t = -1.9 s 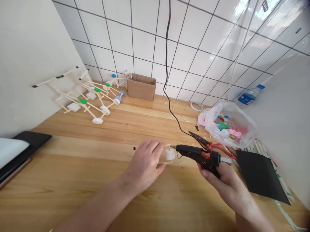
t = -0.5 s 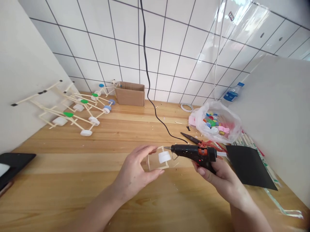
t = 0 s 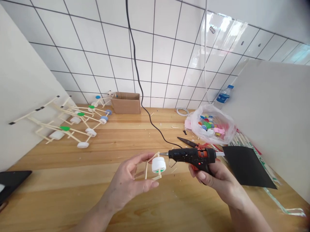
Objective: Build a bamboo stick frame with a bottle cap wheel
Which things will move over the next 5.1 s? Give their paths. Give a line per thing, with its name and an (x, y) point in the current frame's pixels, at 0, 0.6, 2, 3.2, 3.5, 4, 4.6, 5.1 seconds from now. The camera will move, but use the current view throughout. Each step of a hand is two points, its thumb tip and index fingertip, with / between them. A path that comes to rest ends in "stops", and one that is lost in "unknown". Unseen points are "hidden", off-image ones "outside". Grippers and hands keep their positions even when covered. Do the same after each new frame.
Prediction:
black hot glue gun: (195, 157) (197, 159) (191, 167) (191, 168) (196, 162) (196, 167) (193, 171) (194, 171)
bamboo stick frame with white bottle cap wheel: (151, 168) (143, 171) (144, 172) (144, 171) (144, 169) (143, 158) stops
left hand: (156, 182)/(153, 155) (143, 182)/(155, 161) (140, 175)/(154, 157) (138, 174)/(153, 157) (146, 172)/(154, 161) (150, 163)/(146, 146) (146, 163)/(148, 149) (146, 163)/(147, 149)
right hand: (197, 171)/(193, 174) (196, 175)/(190, 175) (192, 182)/(191, 181) (191, 182)/(185, 174) (193, 176)/(190, 178) (195, 180)/(193, 181) (195, 184)/(190, 174) (196, 184)/(191, 168)

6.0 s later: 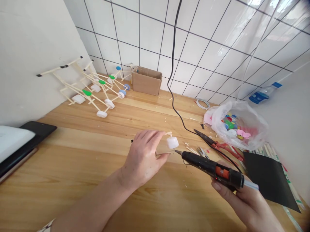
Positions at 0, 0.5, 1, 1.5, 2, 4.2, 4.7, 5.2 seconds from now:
black hot glue gun: (213, 169) (212, 171) (214, 171) (212, 171) (221, 166) hidden (213, 177) (215, 177)
bamboo stick frame with white bottle cap wheel: (163, 144) (163, 144) (163, 144) (163, 144) (164, 145) (166, 160) stops
left hand: (163, 148)/(168, 134) (163, 148)/(168, 134) (163, 148)/(167, 135) (163, 148)/(167, 135) (170, 153)/(169, 133) (173, 169)/(181, 151) stops
right hand: (213, 183)/(209, 168) (213, 185)/(210, 167) (215, 183)/(211, 168) (214, 184)/(211, 169) (220, 180)/(215, 178) unknown

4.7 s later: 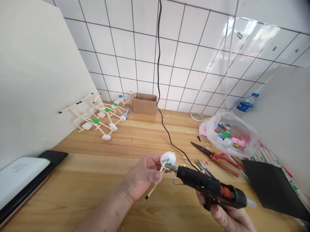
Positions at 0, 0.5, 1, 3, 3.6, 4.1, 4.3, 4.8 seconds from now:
black hot glue gun: (209, 187) (210, 187) (212, 186) (227, 184) (224, 185) (224, 184) stops
bamboo stick frame with white bottle cap wheel: (161, 172) (161, 172) (161, 172) (163, 162) stops
left hand: (164, 179)/(173, 163) (164, 180)/(173, 163) (164, 181)/(174, 163) (171, 173)/(166, 149) (169, 173)/(167, 150) stops
right hand: (210, 212)/(198, 197) (211, 212)/(200, 198) (213, 211)/(202, 197) (234, 202)/(223, 195) (233, 203)/(226, 201) (233, 201)/(226, 199) (232, 203)/(223, 199) (231, 200)/(221, 195)

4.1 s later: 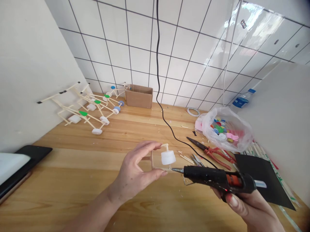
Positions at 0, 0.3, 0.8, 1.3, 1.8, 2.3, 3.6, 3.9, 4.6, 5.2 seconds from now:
black hot glue gun: (218, 179) (218, 178) (216, 177) (215, 176) (218, 177) (210, 179) (216, 172) (210, 172) (205, 177) (218, 167)
bamboo stick frame with white bottle cap wheel: (157, 159) (157, 159) (158, 160) (158, 159) (156, 157) (156, 156) (158, 157) (156, 166) (156, 167) (153, 167)
left hand: (164, 168)/(162, 144) (164, 168)/(162, 145) (165, 169)/(163, 146) (164, 169)/(162, 146) (160, 163)/(161, 144) (160, 162)/(160, 144) (166, 168)/(163, 146) (163, 170)/(170, 156) (160, 172)/(169, 159) (153, 171)/(166, 157)
right hand: (226, 194)/(219, 192) (225, 196)/(217, 192) (225, 194)/(215, 188) (224, 193)/(215, 191) (224, 192)/(217, 186) (216, 197)/(210, 181) (220, 189)/(208, 182) (217, 190)/(201, 181) (210, 197)/(196, 190) (222, 188)/(205, 182)

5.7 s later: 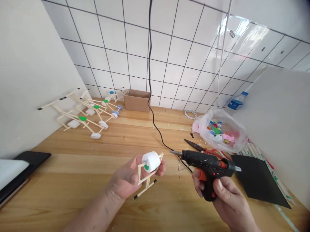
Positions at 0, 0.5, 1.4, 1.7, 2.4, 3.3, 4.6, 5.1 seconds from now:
black hot glue gun: (208, 165) (204, 173) (206, 172) (207, 173) (208, 174) (189, 181) (197, 178) (198, 175)
bamboo stick frame with white bottle cap wheel: (148, 173) (149, 173) (150, 174) (151, 173) (158, 167) (159, 165) stops
left hand: (139, 182)/(163, 162) (140, 182)/(161, 163) (142, 187)/(163, 165) (145, 191)/(164, 165) (161, 176)/(165, 156) (157, 167)/(164, 157) (157, 167)/(163, 156) (159, 168)/(163, 153)
right hand: (214, 180)/(198, 176) (211, 190)/(194, 184) (212, 190)/(195, 184) (213, 191)/(195, 184) (212, 189)/(204, 179) (198, 192)/(189, 179) (204, 191)/(198, 172) (202, 187)/(196, 172)

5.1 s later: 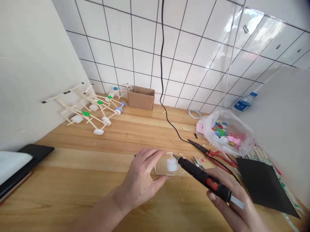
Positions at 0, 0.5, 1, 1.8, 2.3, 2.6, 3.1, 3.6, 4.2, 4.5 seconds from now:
black hot glue gun: (203, 179) (217, 175) (209, 183) (211, 180) (214, 181) (212, 181) (209, 149) (188, 127) (182, 117) (178, 120)
bamboo stick frame with white bottle cap wheel: (162, 164) (158, 159) (157, 158) (157, 157) (157, 156) (157, 155) (159, 166) stops
left hand: (162, 169)/(168, 153) (161, 167)/(161, 148) (160, 163)/(160, 147) (162, 166)/(160, 145) (164, 166)/(161, 145) (163, 165)/(161, 145) (161, 175)/(165, 159) (160, 178)/(164, 162) (163, 179)/(164, 164) (163, 179)/(165, 163)
right hand: (209, 191)/(202, 175) (219, 189)/(213, 173) (214, 199)/(209, 176) (216, 197)/(210, 174) (220, 197)/(211, 185) (218, 195)/(210, 182) (207, 163)/(202, 155) (184, 134)/(186, 129) (180, 122)/(183, 119) (177, 125)/(180, 121)

